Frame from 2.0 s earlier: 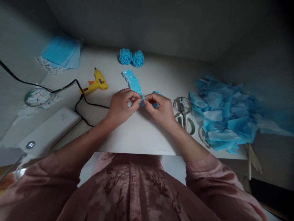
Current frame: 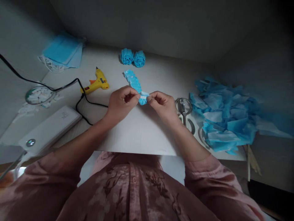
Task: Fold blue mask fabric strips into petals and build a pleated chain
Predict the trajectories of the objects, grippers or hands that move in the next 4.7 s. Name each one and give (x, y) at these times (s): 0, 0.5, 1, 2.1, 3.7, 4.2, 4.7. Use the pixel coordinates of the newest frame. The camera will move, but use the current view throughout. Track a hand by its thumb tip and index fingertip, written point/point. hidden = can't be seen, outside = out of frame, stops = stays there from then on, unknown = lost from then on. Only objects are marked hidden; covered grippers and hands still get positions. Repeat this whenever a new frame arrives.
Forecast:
small folded blue fabric petal: (143, 99) (143, 98) (143, 101) (143, 102) (153, 90) (156, 88) (155, 89)
right hand: (147, 98)/(148, 102) (145, 100)/(145, 103) (145, 101)/(144, 104) (145, 101)/(145, 104) (154, 90)/(156, 92) (158, 88)/(158, 89) (158, 87)/(158, 85)

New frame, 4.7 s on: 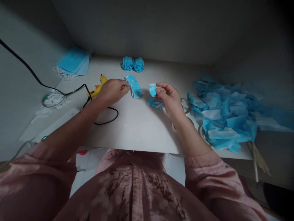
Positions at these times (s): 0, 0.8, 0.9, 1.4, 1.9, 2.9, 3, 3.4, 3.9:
small folded blue fabric petal: (153, 90) (142, 99) (141, 102) (138, 98) stops
left hand: (128, 88)/(129, 91) (138, 94)/(138, 96) (137, 97)/(137, 100) (132, 96)/(133, 96) (132, 96)/(133, 97) (128, 95)/(133, 95) (129, 96)/(134, 97) (129, 96)/(134, 97) (132, 95)/(134, 98)
right hand: (155, 88)/(155, 86) (146, 96)/(145, 96) (144, 100)/(144, 99) (144, 97)/(141, 95) (143, 97)/(141, 95) (146, 97)/(137, 99) (146, 97)/(136, 98) (148, 95)/(139, 94) (146, 97)/(137, 96)

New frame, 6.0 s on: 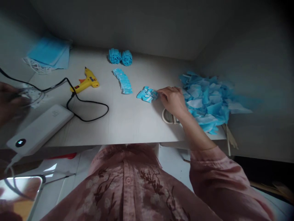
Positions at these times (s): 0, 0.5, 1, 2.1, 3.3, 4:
small folded blue fabric petal: hidden (153, 94) (147, 88) (134, 87) (132, 86) (136, 92)
right hand: (162, 94)/(156, 92) (158, 96)/(153, 92) (149, 85)/(147, 80) (133, 88)/(139, 93) (134, 88)/(135, 93) (135, 85)/(136, 92)

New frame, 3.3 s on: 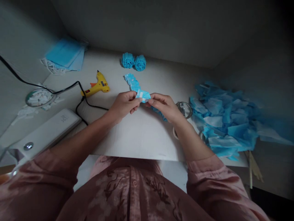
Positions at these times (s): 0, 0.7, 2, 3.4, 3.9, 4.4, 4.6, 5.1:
small folded blue fabric petal: (144, 96) (148, 104) (146, 94) (149, 88) (146, 90) (142, 95) (140, 97) (143, 99)
left hand: (141, 101)/(138, 104) (144, 104)/(141, 107) (142, 101)/(143, 100) (114, 84)/(115, 86) unknown
right hand: (146, 100)/(146, 104) (148, 97)/(147, 102) (146, 99)/(148, 103) (152, 92)/(153, 97) (149, 94)/(150, 98) (144, 99)/(146, 102) (144, 100)/(146, 103) (149, 97)/(149, 101)

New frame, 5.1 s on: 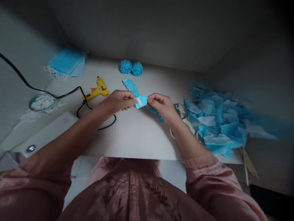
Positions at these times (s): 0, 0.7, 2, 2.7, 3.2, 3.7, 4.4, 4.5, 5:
small folded blue fabric petal: (141, 101) (144, 96) (141, 102) (141, 100) (143, 96) (141, 97) (140, 109) (139, 112) (138, 113)
right hand: (146, 99)/(147, 103) (144, 100)/(146, 105) (143, 107)/(145, 111) (142, 104)/(145, 108) (143, 100)/(145, 104) (141, 102)/(143, 105) (144, 103)/(142, 103) (142, 108)/(142, 110) (141, 109)/(141, 111)

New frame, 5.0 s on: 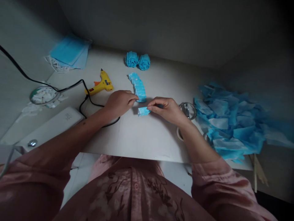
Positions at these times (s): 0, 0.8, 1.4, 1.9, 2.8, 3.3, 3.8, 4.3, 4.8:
small folded blue fabric petal: (144, 111) (141, 104) stops
right hand: (147, 107)/(147, 109) (145, 102)/(145, 102) (146, 101)/(146, 102) (151, 101)/(141, 101) (156, 100)/(143, 98) (154, 100)/(142, 100) (154, 102)/(142, 102) (156, 98)/(145, 98) (162, 95)/(151, 89)

